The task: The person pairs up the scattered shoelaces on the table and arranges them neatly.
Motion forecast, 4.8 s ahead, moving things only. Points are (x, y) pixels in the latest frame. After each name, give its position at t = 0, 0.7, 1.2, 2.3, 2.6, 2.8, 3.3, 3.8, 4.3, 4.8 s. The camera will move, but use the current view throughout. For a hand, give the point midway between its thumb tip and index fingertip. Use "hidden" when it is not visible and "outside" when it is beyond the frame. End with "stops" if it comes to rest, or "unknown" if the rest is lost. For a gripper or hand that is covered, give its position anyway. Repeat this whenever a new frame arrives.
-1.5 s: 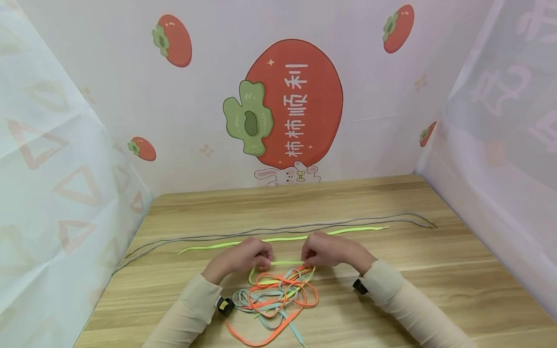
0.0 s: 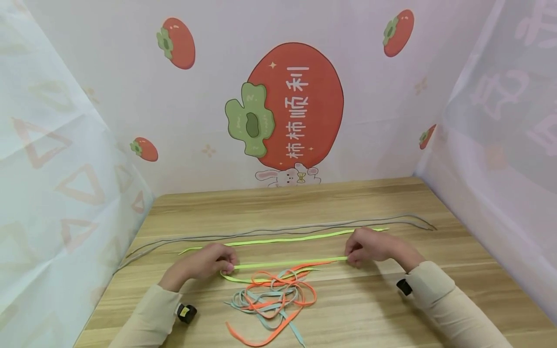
neon yellow shoelace: (285, 263) (283, 258) (281, 255) (285, 247) stops
left hand: (228, 270) (212, 271) (201, 269) (175, 263) (176, 261) (177, 260) (180, 260) (176, 256) (191, 255) (222, 260)
right hand: (347, 264) (362, 254) (370, 248) (387, 241) (385, 238) (384, 239) (382, 238) (384, 237) (371, 231) (343, 236)

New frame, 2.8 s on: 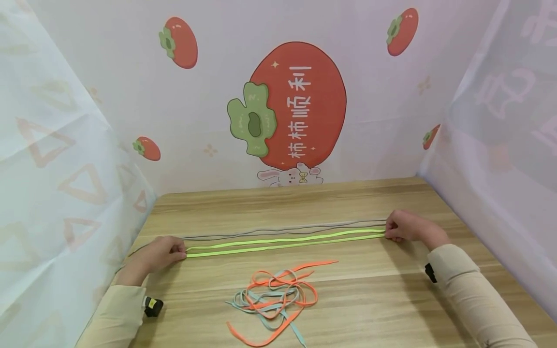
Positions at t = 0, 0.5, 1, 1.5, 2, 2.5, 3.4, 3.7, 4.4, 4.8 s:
orange shoelace: (280, 278) (280, 278) (280, 278) (280, 278) (280, 278) (280, 278) (280, 278) (280, 270) (281, 260) (283, 260)
left hand: (178, 259) (181, 259) (178, 255) (192, 254) (224, 259) (250, 271) (265, 276) (270, 271) (273, 264) (269, 263)
right hand: (386, 240) (384, 239) (386, 238) (373, 232) (345, 236) (321, 249) (290, 269) (283, 271) (285, 265) (293, 265)

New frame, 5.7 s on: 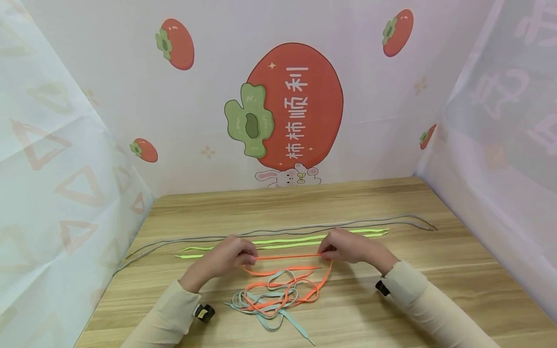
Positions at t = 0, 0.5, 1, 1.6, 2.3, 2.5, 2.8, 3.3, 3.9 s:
left hand: (251, 263) (240, 262) (228, 262) (218, 261) (209, 265) (206, 267) (200, 270) (187, 271) (177, 271)
right hand: (317, 259) (328, 257) (342, 257) (360, 253) (371, 249) (373, 248) (376, 247) (386, 245) (396, 243)

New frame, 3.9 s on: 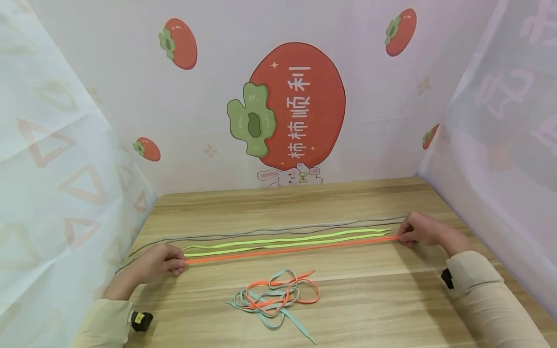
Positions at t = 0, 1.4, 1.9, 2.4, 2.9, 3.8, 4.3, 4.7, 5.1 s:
orange shoelace: (269, 303) (269, 303) (269, 303) (269, 303) (269, 303) (269, 302) (279, 288) (274, 279) (272, 272)
left hand: (179, 269) (177, 266) (187, 264) (221, 264) (256, 276) (286, 286) (286, 283) (277, 279) (267, 278)
right hand: (398, 243) (399, 241) (381, 236) (347, 249) (319, 272) (296, 283) (293, 276) (299, 274) (308, 273)

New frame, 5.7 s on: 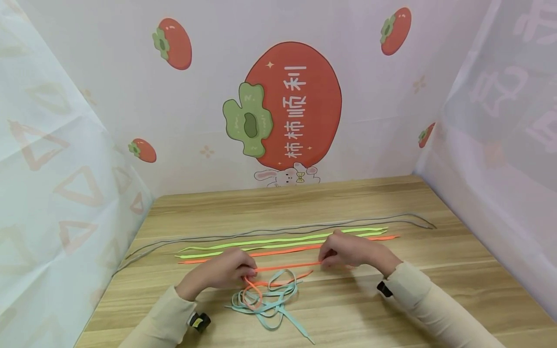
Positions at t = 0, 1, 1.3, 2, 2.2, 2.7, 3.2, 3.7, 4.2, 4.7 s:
orange shoelace: (265, 269) (264, 265) (266, 265) (275, 261) (279, 260) (283, 257) (287, 256) stops
left hand: (247, 278) (238, 277) (236, 277) (223, 276) (219, 276) (203, 274) (190, 274) (178, 274) stops
right hand: (319, 268) (344, 255) (350, 252) (370, 249) (374, 249) (386, 246) (388, 247) (394, 247) stops

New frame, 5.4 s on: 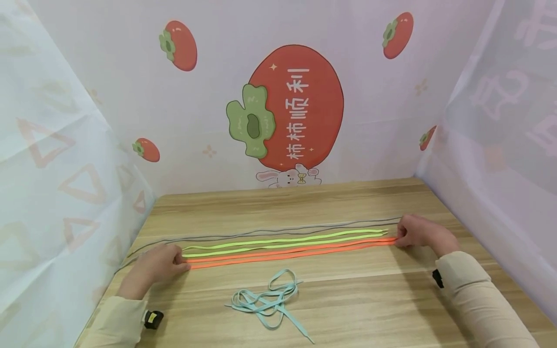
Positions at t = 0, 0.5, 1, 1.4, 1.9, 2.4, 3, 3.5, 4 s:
light blue shoelace: (276, 293) (276, 293) (276, 293) (276, 293) (276, 293) (276, 293) (291, 282) (287, 274) (285, 267)
left hand: (179, 269) (172, 266) (205, 268) (244, 278) (277, 301) (281, 303) (281, 292) (269, 281) (256, 275)
right hand: (397, 247) (395, 242) (362, 246) (334, 260) (306, 283) (291, 295) (286, 291) (294, 284) (303, 276)

